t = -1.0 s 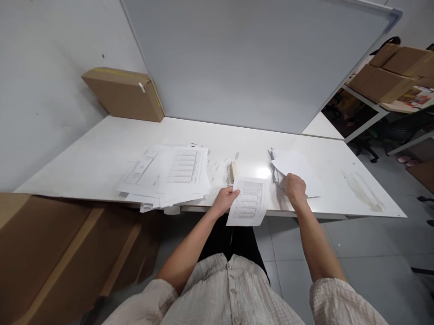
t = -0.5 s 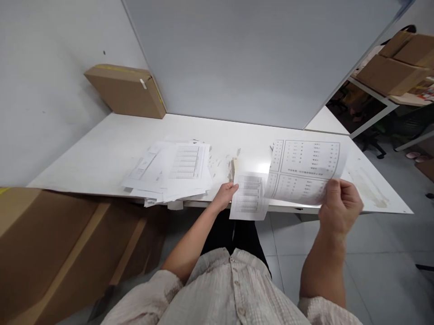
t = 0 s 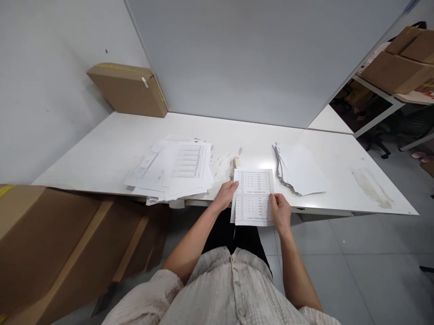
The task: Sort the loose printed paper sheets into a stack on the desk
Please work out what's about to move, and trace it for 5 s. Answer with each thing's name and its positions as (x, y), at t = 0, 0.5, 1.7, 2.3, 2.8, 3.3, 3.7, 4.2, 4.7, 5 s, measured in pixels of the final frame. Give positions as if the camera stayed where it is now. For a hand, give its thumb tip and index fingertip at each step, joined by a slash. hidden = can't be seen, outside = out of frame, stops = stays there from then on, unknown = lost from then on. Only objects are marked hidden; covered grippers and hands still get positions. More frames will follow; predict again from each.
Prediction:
printed paper sheet: (254, 197) (273, 179) (262, 204) (257, 196) (260, 178) (175, 163) stops
printed paper sheet: hidden hidden hidden hidden hidden hidden (301, 167) (301, 167) (263, 188) (254, 190)
left hand: (242, 181)/(245, 184) (250, 175)/(254, 174) (230, 180)/(237, 170) (230, 179)/(240, 171) (234, 180)/(240, 173) (234, 179)/(240, 171) (230, 181)/(240, 170) (231, 180)/(239, 170) (247, 186)/(253, 182) (244, 186)/(247, 185)
right hand: (272, 194)/(270, 199) (283, 182)/(279, 174) (270, 199)/(270, 200) (265, 192)/(266, 194) (275, 176)/(273, 174) (226, 156)/(228, 155) (292, 173)/(295, 175) (294, 173)/(293, 177) (289, 197)/(290, 207) (289, 169)/(300, 163)

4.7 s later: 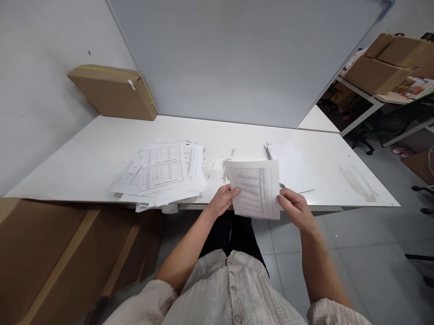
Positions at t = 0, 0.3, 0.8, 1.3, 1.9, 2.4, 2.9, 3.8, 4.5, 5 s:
printed paper sheet: (255, 189) (246, 191) (243, 193) (242, 193) (242, 192) (227, 194) hidden hidden hidden hidden
printed paper sheet: hidden (293, 163) (290, 164) (286, 163) (283, 168) (247, 190) (253, 178) (250, 186) (250, 200) (252, 199)
left hand: (239, 187)/(245, 183) (237, 187)/(239, 186) (237, 186)/(239, 186) (237, 186)/(239, 182) (236, 186)/(237, 182) (231, 181)/(237, 181) (239, 180)/(244, 175) (234, 181)/(236, 186) (222, 182)/(232, 171) (221, 183)/(233, 173)
right hand: (280, 196)/(282, 206) (281, 168)/(291, 162) (286, 169)/(282, 171) (304, 162)/(302, 162) (293, 170)/(290, 173) (265, 181)/(263, 187) (269, 179)/(266, 174) (267, 181)/(265, 180) (260, 191)/(262, 194) (264, 189)/(266, 192)

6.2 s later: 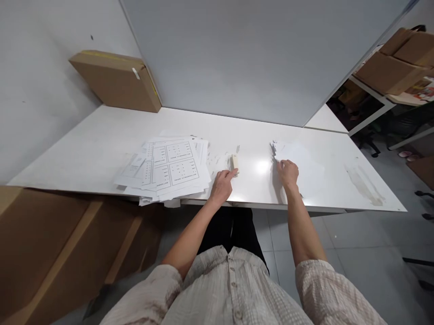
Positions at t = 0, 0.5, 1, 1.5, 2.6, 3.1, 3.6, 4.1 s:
printed paper sheet: (298, 167) (265, 189) (249, 202) (247, 196) (237, 198) hidden hidden hidden
printed paper sheet: hidden hidden hidden (298, 165) (268, 202) (247, 198) (258, 175) (264, 202)
left hand: (227, 180)/(237, 170) (247, 192)/(241, 168) (243, 182)/(244, 183) (243, 183)/(244, 184) (236, 179)/(241, 181) (239, 180)/(243, 182) (239, 174)/(245, 167) (233, 178)/(236, 172)
right hand: (279, 163)/(279, 163) (290, 191)/(285, 189) (283, 165)/(288, 159) (280, 164)/(283, 163) (282, 173)/(280, 176) (265, 178)/(266, 175) (269, 173)/(267, 165) (273, 190)/(270, 188)

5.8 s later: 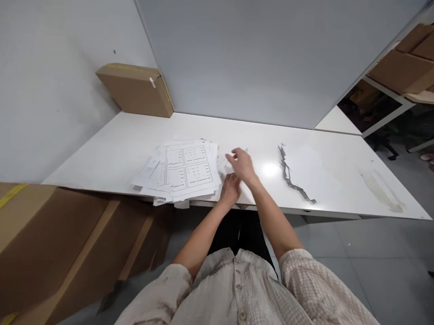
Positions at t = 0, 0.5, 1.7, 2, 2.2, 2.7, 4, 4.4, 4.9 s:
printed paper sheet: hidden (309, 171) (271, 210) (256, 198) (254, 193) (246, 202) hidden hidden hidden
printed paper sheet: hidden hidden hidden (310, 172) (306, 169) (279, 210) (263, 179) stops
left hand: (240, 180)/(246, 173) (237, 181)/(246, 171) (255, 194)/(257, 189) (249, 186)/(248, 182) (247, 185)/(247, 181) (246, 182)/(250, 183) (248, 174)/(251, 166) (250, 175)/(253, 166) (251, 174)/(254, 169)
right hand: (228, 154)/(231, 153) (291, 167)/(292, 169) (302, 169)/(294, 172) (289, 167)/(290, 165) (300, 165)/(296, 167) (288, 169)/(286, 174) (277, 171)/(273, 167) (278, 171)/(277, 171) (280, 176)/(279, 173)

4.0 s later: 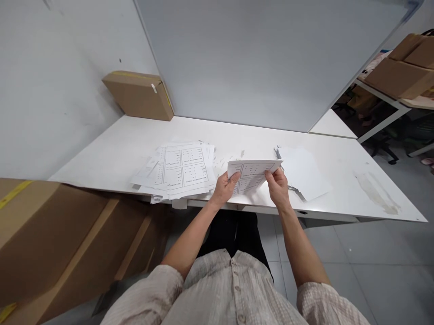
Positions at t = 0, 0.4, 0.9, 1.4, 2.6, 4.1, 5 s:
printed paper sheet: (253, 176) (253, 177) (255, 176) (261, 208) (193, 165) (183, 166) (183, 166)
printed paper sheet: hidden hidden hidden hidden hidden (253, 205) (245, 209)
mostly blank paper sheet: hidden hidden hidden hidden hidden (302, 168) (261, 188)
left hand: (240, 173)/(243, 165) (241, 173)/(245, 165) (242, 172)/(245, 167) (233, 181)/(237, 171) unknown
right hand: (268, 170)/(265, 166) (269, 170)/(269, 170) (271, 174)/(270, 172) (270, 201)/(270, 201) (206, 156)/(208, 160) (291, 165)/(297, 159) (284, 181)/(282, 186)

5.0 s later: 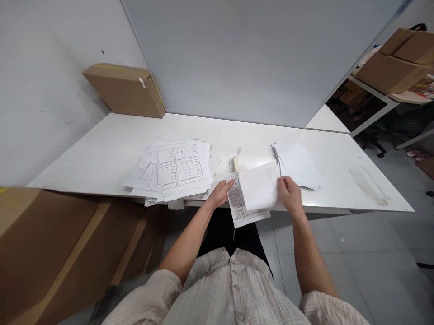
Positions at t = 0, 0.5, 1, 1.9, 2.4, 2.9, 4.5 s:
printed paper sheet: (243, 208) (235, 197) hidden hidden hidden hidden hidden
mostly blank paper sheet: (259, 186) (260, 195) (248, 191) (254, 178) (257, 184) (256, 183) (187, 166)
left hand: (236, 179)/(241, 182) (235, 176)/(240, 181) (238, 178)/(241, 179) (239, 167)/(238, 173) (242, 172)/(240, 178) (243, 172)/(243, 177) (236, 177)/(237, 169)
right hand: (282, 179)/(279, 184) (278, 180)/(276, 184) (263, 181)/(265, 175) (271, 175)/(271, 174) (274, 181)/(273, 181) (272, 183)/(270, 181) (202, 150)/(204, 154)

